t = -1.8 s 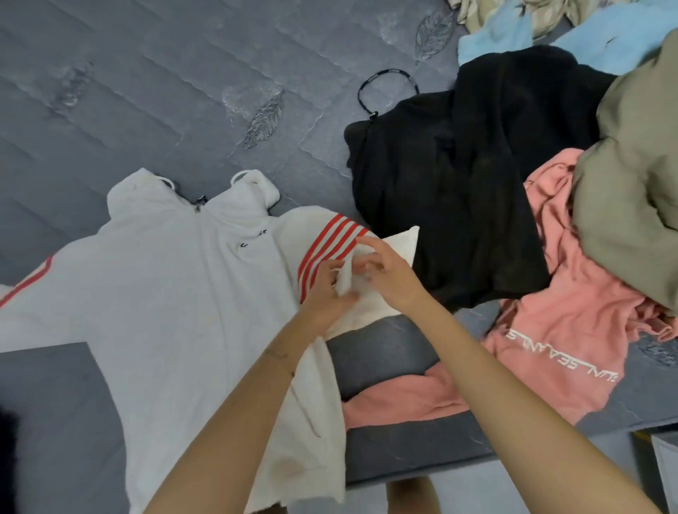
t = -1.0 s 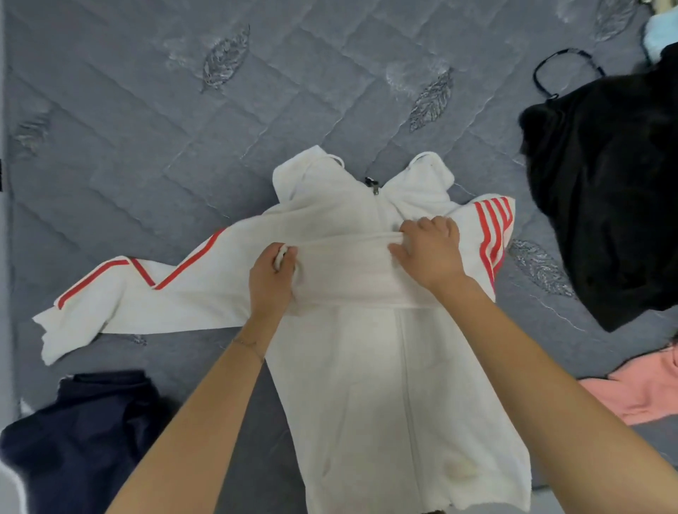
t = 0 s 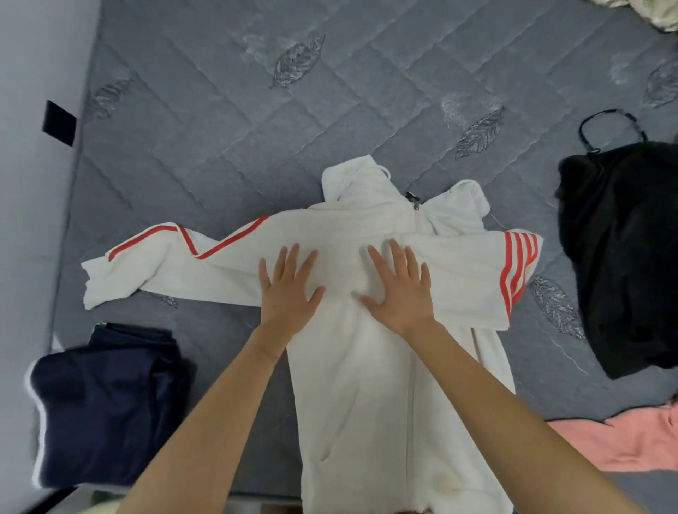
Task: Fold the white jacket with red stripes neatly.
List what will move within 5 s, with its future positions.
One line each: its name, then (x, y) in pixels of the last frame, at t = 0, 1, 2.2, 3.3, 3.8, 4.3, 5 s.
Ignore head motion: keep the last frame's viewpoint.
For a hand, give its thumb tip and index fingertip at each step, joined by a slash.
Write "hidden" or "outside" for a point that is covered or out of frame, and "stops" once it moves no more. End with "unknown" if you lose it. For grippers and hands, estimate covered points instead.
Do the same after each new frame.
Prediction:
white jacket with red stripes: (381, 334) (317, 324) (345, 335) (418, 318) (407, 310) (400, 306) (414, 272)
left hand: (322, 281)/(312, 247) (100, 261)/(108, 242) (188, 256)/(199, 258) (396, 272)/(398, 241) (383, 249)/(372, 228) (342, 181)/(321, 191) (341, 133)/(352, 133)
right hand: (359, 291)/(372, 243) (170, 303)/(181, 253) (140, 344)/(192, 260) (484, 264)/(498, 248) (459, 239)/(469, 212) (477, 187)/(475, 206) (487, 135)/(475, 153)

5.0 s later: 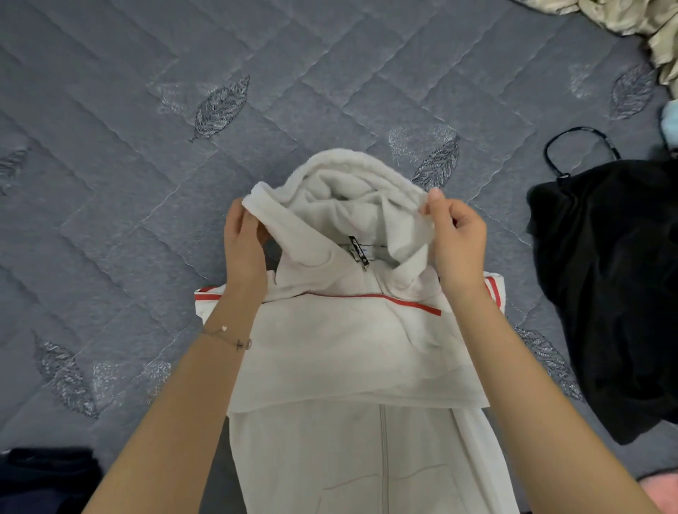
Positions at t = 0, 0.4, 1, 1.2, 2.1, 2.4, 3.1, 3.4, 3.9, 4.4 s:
white jacket with red stripes: (362, 371) (362, 375) (357, 377) (356, 372) (367, 430) (368, 437) (377, 479) (383, 488) (376, 471) (372, 472)
left hand: (257, 203)/(269, 203) (289, 208)/(296, 237) (306, 240)/(299, 235) (295, 220)/(288, 206) (331, 373)/(337, 371) (356, 406)/(357, 387) outside/(362, 491) outside outside outside
right hand: (432, 192)/(419, 215) (417, 220)/(419, 243) (390, 239)/(406, 235) (398, 223)/(415, 209) (366, 380)/(371, 371) (381, 411)/(379, 398) outside/(431, 478) outside outside outside

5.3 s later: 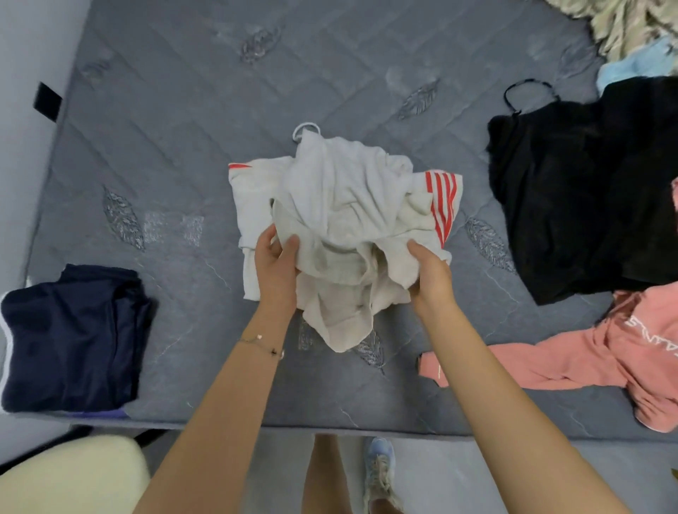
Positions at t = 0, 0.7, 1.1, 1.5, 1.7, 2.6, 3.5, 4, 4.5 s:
white jacket with red stripes: (344, 233) (343, 195) (341, 205) (342, 199) stops
left hand: (293, 240)/(284, 227) (278, 147)/(262, 136) (276, 192)/(292, 184) (270, 161)/(273, 157) (255, 138)/(253, 146) (304, 169)/(304, 164) (292, 154)/(289, 133) (279, 232)/(245, 230) (234, 233)/(242, 236)
right hand: (405, 246)/(409, 242) (418, 135)/(410, 133) (379, 171)/(377, 149) (367, 177)/(376, 174) (390, 149)/(394, 152) (354, 160)/(367, 158) (366, 151)/(386, 130) (405, 222)/(447, 209) (431, 227)/(430, 239)

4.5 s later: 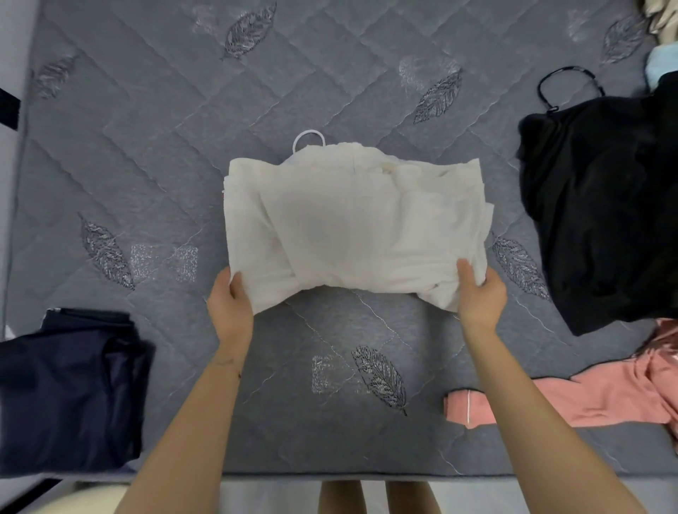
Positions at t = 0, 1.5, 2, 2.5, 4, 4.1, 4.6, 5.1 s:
white jacket with red stripes: (356, 225) (356, 241) (360, 239) (354, 240) (282, 231) (286, 234) (303, 244) (314, 266)
left hand: (234, 276)/(243, 277) (287, 245)/(300, 236) (328, 235)/(314, 210) (356, 242)/(351, 230) (306, 256)/(283, 228) (304, 265)/(278, 236) (251, 272)/(243, 275) (253, 264)/(209, 273)
right hand: (462, 262)/(459, 274) (430, 215)/(430, 213) (446, 227)/(491, 220) (438, 235)/(438, 236) (301, 196)/(337, 154) (306, 184)/(356, 159) (347, 222)/(359, 212) (359, 261)/(403, 219)

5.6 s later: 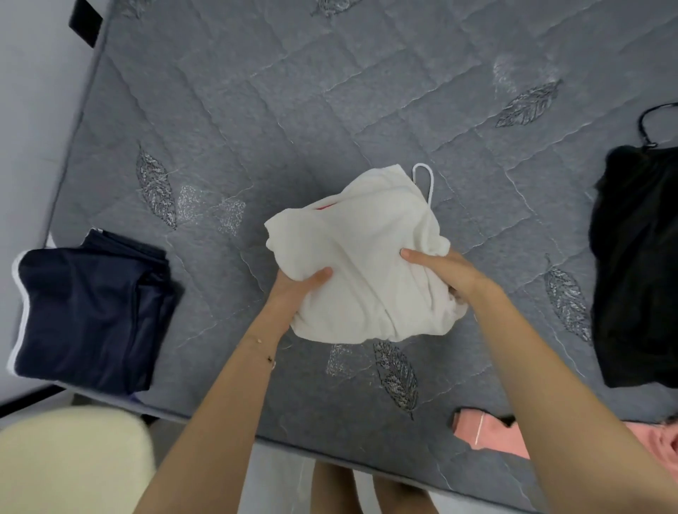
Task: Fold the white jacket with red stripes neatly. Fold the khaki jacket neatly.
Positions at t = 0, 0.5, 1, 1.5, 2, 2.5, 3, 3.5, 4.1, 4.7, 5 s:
white jacket with red stripes: (366, 263) (309, 281) (46, 309) outside (62, 317) (51, 305) stops
left hand: (332, 268)/(308, 251) (251, 260)/(239, 247) outside outside (1, 297)/(1, 288) (16, 349)/(9, 293) outside/(322, 449) outside outside outside outside
right hand: (399, 251)/(412, 246) (358, 264)/(369, 255) (94, 283)/(122, 274) (39, 316)/(42, 309) (111, 312)/(132, 314) (66, 374)/(117, 318) outside outside outside outside outside

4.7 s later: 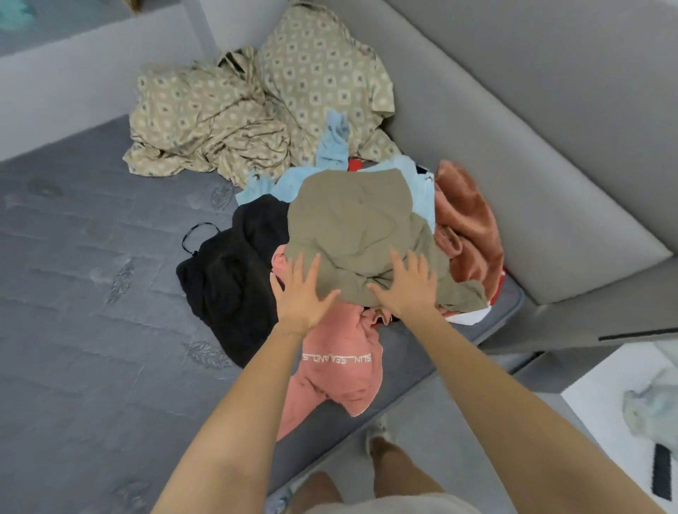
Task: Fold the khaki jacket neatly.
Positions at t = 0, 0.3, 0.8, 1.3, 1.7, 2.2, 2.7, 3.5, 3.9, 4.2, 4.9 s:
khaki jacket: (360, 233) (360, 233) (354, 227) (348, 230) (263, 263) outside outside outside outside outside (22, 469)
pink sweatshirt with white lettering: (337, 355) (337, 355) (337, 355) (340, 344) (320, 358) (160, 480) outside outside (106, 470) (180, 434) (180, 434)
left hand: (338, 287)/(314, 252) (348, 251)/(324, 221) (336, 244)/(306, 223) (308, 236)/(304, 242) (204, 254)/(199, 266) outside outside outside outside outside (51, 494)/(28, 456)
right hand: (370, 281)/(395, 246) (384, 253)/(402, 219) (370, 243)/(400, 216) (346, 229)/(357, 229) (247, 216)/(258, 216) outside outside outside outside outside (34, 468)/(37, 472)

